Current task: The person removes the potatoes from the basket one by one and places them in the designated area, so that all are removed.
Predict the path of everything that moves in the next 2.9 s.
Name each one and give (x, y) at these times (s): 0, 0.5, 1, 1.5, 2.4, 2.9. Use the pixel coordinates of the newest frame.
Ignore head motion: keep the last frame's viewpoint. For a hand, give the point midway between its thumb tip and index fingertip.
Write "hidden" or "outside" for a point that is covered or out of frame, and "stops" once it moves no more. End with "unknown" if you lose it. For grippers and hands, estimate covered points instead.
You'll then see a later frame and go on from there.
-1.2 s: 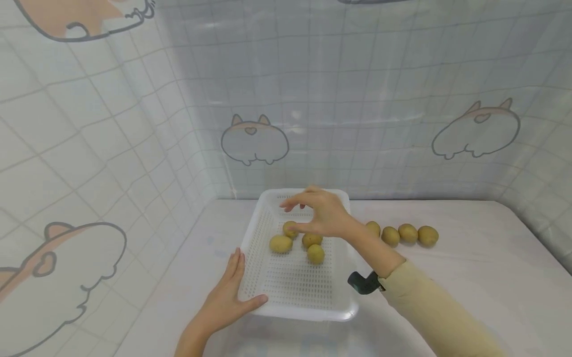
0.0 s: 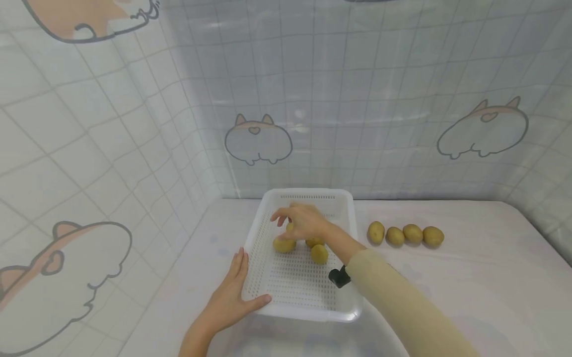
oval yellow potato: (284, 244) (284, 244) (284, 244) (286, 248) (279, 230) (280, 218)
right hand: (266, 231) (270, 240) (274, 247) (278, 251) (271, 234) (273, 221)

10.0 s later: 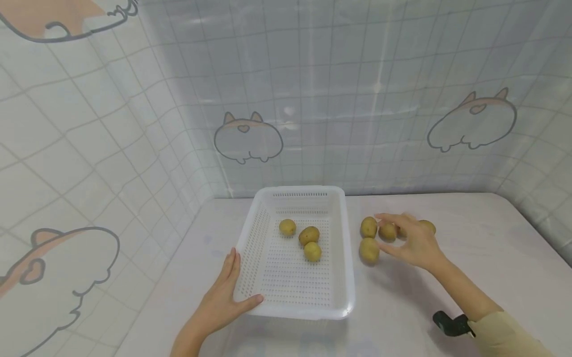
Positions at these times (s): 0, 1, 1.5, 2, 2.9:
right hand: (372, 234) (326, 228) (294, 227) (279, 225) (270, 235)

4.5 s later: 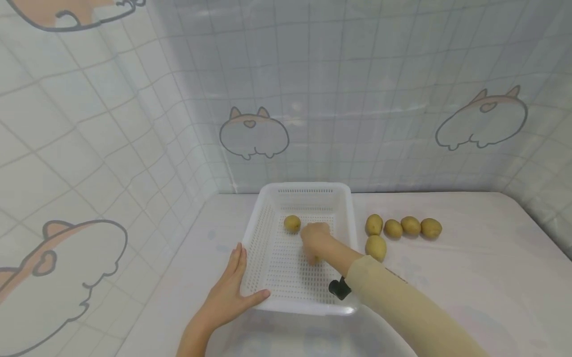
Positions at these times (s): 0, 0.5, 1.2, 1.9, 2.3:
bright yellow potato: (316, 255) (292, 226) (291, 222) (308, 210) (323, 205)
right hand: (304, 252) (284, 231) (278, 227) (296, 214) (311, 210)

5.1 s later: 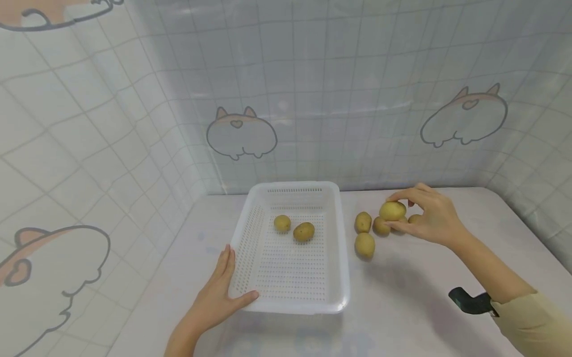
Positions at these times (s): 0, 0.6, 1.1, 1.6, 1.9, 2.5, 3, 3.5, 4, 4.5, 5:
bright yellow potato: (392, 211) (400, 217) (393, 235) (392, 248) (390, 251) stops
right hand: (385, 214) (391, 222) (385, 240) (383, 251) (381, 255) (378, 243) (379, 236) (363, 229) (343, 223) (319, 220) (296, 219)

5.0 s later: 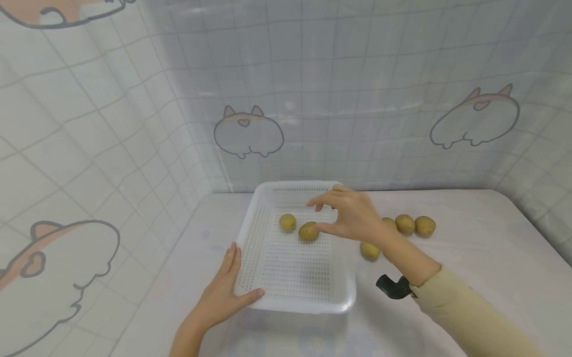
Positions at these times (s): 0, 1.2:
right hand: (302, 219) (263, 216)

